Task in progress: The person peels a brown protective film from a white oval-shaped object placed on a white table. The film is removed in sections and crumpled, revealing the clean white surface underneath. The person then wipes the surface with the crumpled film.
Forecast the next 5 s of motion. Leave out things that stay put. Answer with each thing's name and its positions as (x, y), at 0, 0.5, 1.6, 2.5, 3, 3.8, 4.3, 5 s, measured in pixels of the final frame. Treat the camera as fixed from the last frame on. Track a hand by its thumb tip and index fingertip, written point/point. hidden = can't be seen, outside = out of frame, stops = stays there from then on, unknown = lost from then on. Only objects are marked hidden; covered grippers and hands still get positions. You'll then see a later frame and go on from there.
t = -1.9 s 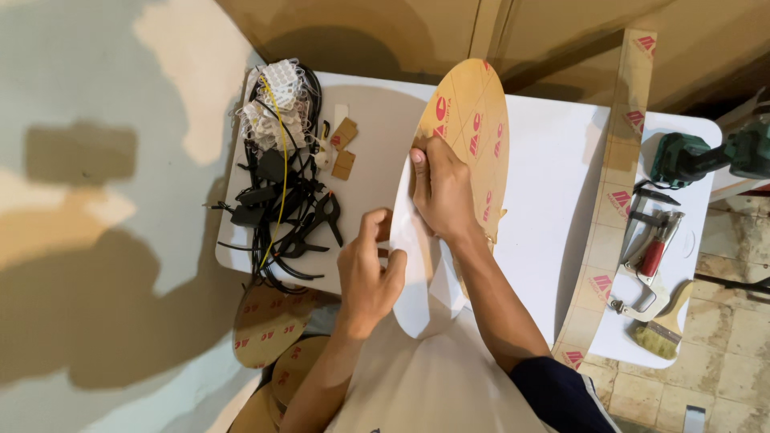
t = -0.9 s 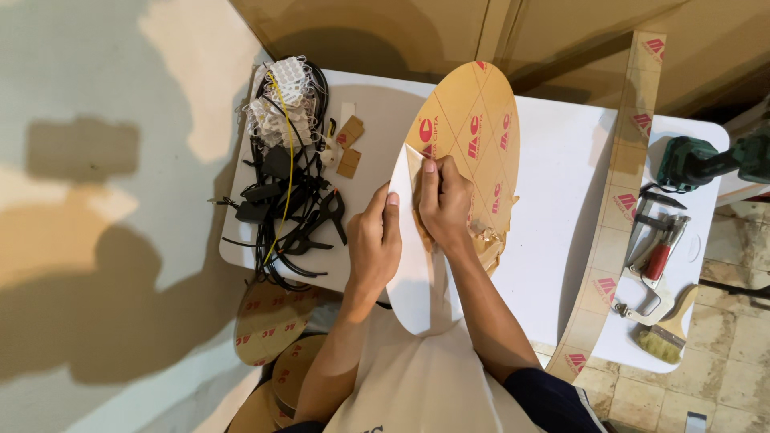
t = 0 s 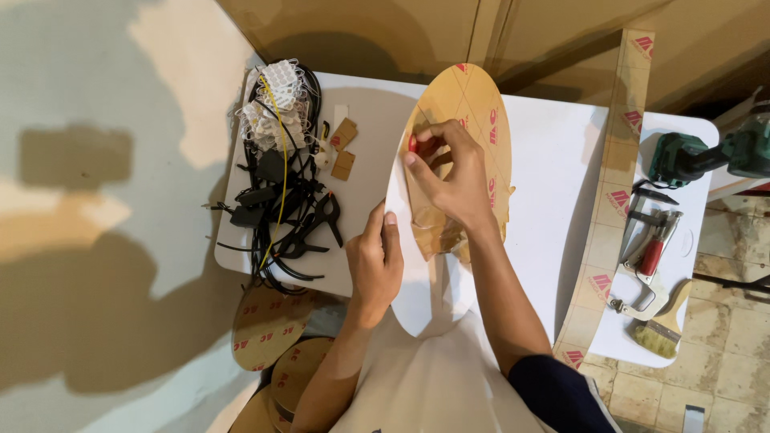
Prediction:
white oval acrylic sheet: (448, 200) (447, 196) (451, 202) (460, 203) (465, 201) stops
brown protective film with red logos: (461, 168) (460, 164) (464, 170) (474, 166) (476, 163) (484, 166) (484, 180) (479, 172)
left hand: (385, 220)/(393, 197) (391, 230)/(397, 203) (400, 183)/(404, 167) (410, 219)/(419, 185) (421, 213)/(425, 178) (419, 224)/(424, 191) (422, 228)/(424, 204) (422, 222)/(422, 200)
right hand: (403, 156)/(420, 142) (409, 170)/(404, 141) (425, 186)/(415, 183) (412, 188)/(420, 194) (421, 197)/(424, 192) (448, 187)/(457, 179) (415, 212)/(433, 206) (447, 197)/(446, 189)

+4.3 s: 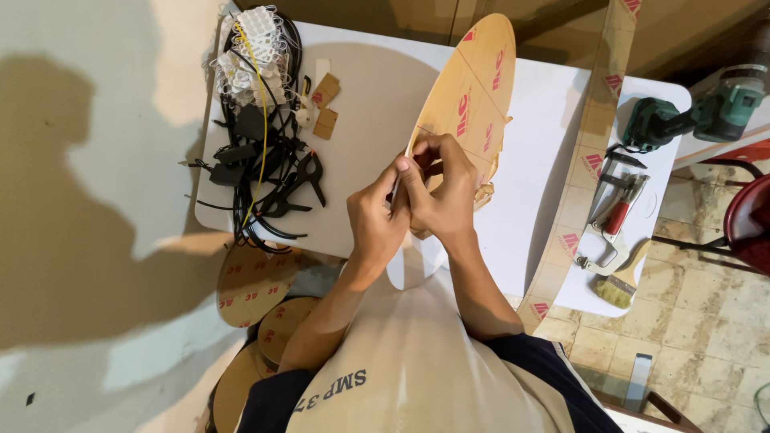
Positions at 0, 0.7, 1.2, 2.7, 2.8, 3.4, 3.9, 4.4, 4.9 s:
white oval acrylic sheet: (451, 153) (446, 152) (449, 156) (445, 146) (441, 149) (444, 154) (431, 165) stops
left hand: (403, 175)/(406, 151) (403, 169)/(404, 146) (405, 173)/(407, 147) (383, 135)/(386, 148) (382, 138)/(384, 151) (395, 146)/(395, 156) (398, 108)/(389, 116) (386, 109)/(385, 136) (378, 120)/(381, 147)
right hand: (397, 158)/(415, 153) (429, 143)/(427, 135) (417, 146)/(419, 140) (466, 126)/(452, 130) (463, 128)/(447, 132) (411, 99)/(426, 92) (409, 105)/(411, 129) (419, 99)/(418, 139) (453, 96)/(441, 130)

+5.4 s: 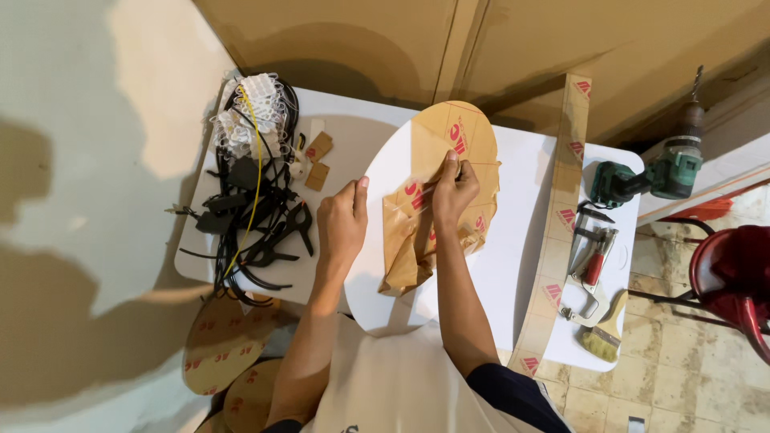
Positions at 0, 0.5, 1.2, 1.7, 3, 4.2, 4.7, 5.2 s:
brown protective film with red logos: (438, 197) (436, 204) (454, 196) (454, 201) (446, 204) stops
left hand: (363, 177)/(362, 207) (355, 182)/(353, 214) (367, 222)/(379, 234) (367, 241)/(380, 245) (392, 184)/(398, 178) (377, 198)/(367, 211) (386, 202)/(375, 218) (376, 196)/(367, 213)
right hand: (455, 154)/(447, 179) (464, 161)/(457, 184) (406, 139)/(431, 126) (405, 152)/(423, 142) (425, 160)/(421, 166) (418, 190)/(416, 202) (390, 184)/(415, 173) (418, 175)/(415, 172)

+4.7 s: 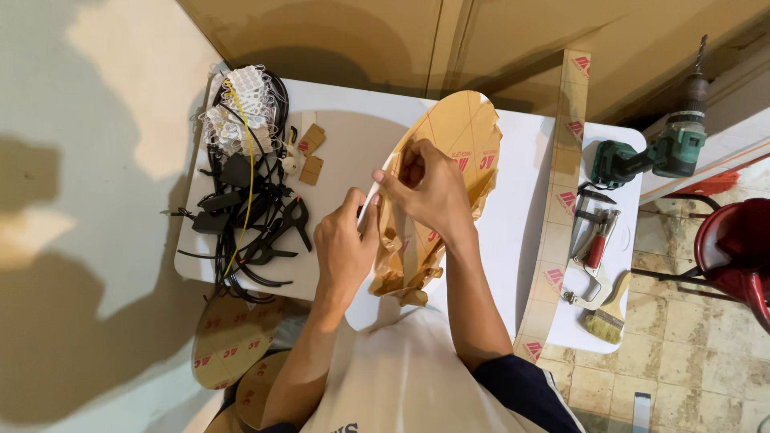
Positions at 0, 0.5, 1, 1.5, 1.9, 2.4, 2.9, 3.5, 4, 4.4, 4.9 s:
left hand: (377, 200)/(367, 215) (366, 194)/(359, 210) (339, 197)/(339, 219) (363, 207)/(356, 227) (370, 212)/(360, 230) (372, 218)/(366, 236) (375, 224)/(370, 245) (388, 205)/(389, 181) (390, 199)/(395, 187) (389, 200)/(393, 186) (383, 200)/(390, 189)
right hand: (381, 180)/(406, 168) (411, 169)/(407, 166) (435, 196)/(436, 193) (374, 186)/(387, 165) (384, 179)/(389, 172) (434, 158)/(435, 160) (434, 153)/(428, 161) (415, 179)/(406, 185) (388, 184)/(397, 166) (395, 175)/(395, 178) (407, 182)/(414, 160)

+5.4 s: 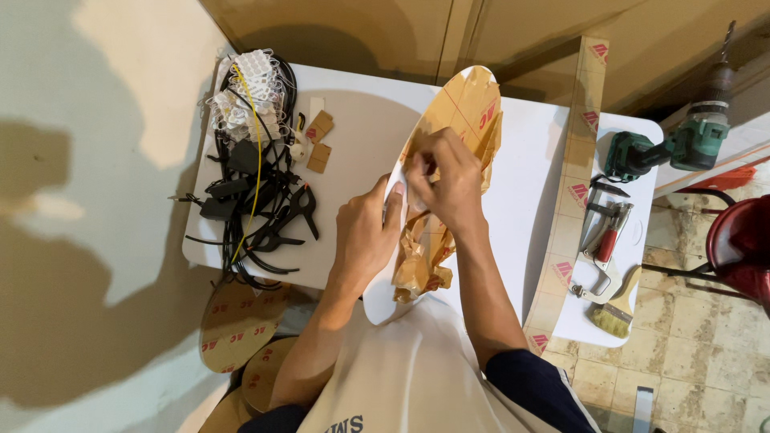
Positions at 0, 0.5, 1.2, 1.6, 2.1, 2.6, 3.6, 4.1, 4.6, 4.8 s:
white oval acrylic sheet: (431, 195) (428, 191) (440, 191) (440, 193) (435, 195) (442, 195) (445, 196) (452, 204) (441, 206) (438, 205)
brown protective film with red logos: (446, 183) (444, 179) (458, 177) (458, 180) (453, 185) (459, 191) (465, 191) (467, 201) (457, 206) (455, 202)
left hand: (394, 190)/(401, 184) (391, 193)/(396, 179) (401, 199)/(407, 187) (393, 200)/(400, 191) (379, 217)/(392, 216) (390, 231)/(400, 219) (394, 244)/(401, 229) (406, 256)/(412, 234) (421, 235)/(412, 187) (406, 202)/(416, 170)
right hand: (417, 152)/(417, 155) (390, 167)/(395, 161) (418, 157)/(420, 167) (450, 147)/(440, 159) (469, 143)/(461, 153) (421, 150)/(438, 130) (439, 140)/(442, 138) (438, 157)/(435, 159) (439, 159)/(421, 168) (430, 159)/(432, 144)

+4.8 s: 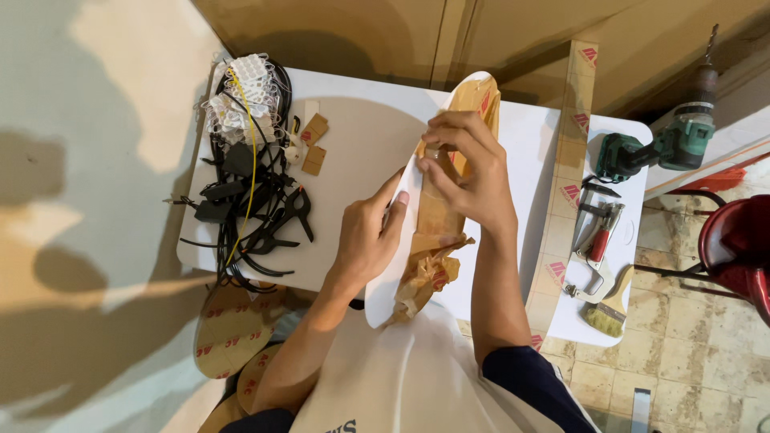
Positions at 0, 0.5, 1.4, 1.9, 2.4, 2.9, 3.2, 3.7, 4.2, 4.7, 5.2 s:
white oval acrylic sheet: (431, 200) (441, 193) (441, 192) (444, 192) (447, 195) (447, 195) (443, 194) (423, 197) stops
brown protective film with red logos: (446, 196) (457, 191) (455, 190) (458, 190) (463, 192) (463, 192) (456, 188) (435, 190) stops
left hand: (399, 198)/(409, 166) (406, 201)/(415, 170) (404, 210)/(413, 179) (404, 212)/(411, 182) (411, 216)/(420, 187) (407, 215)/(415, 189) (396, 210)/(405, 185) (359, 227)/(365, 204) (360, 227)/(367, 203) (351, 230)/(356, 207) (355, 239)/(362, 217)
right hand: (422, 154)/(423, 139) (425, 151)/(431, 147) (439, 159)/(433, 157) (423, 162)/(427, 166) (431, 168)/(441, 161) (461, 148)/(458, 160) (467, 147)/(457, 156) (448, 151)/(436, 165) (412, 123)/(409, 121) (424, 135)/(419, 146) (391, 158)/(407, 143)

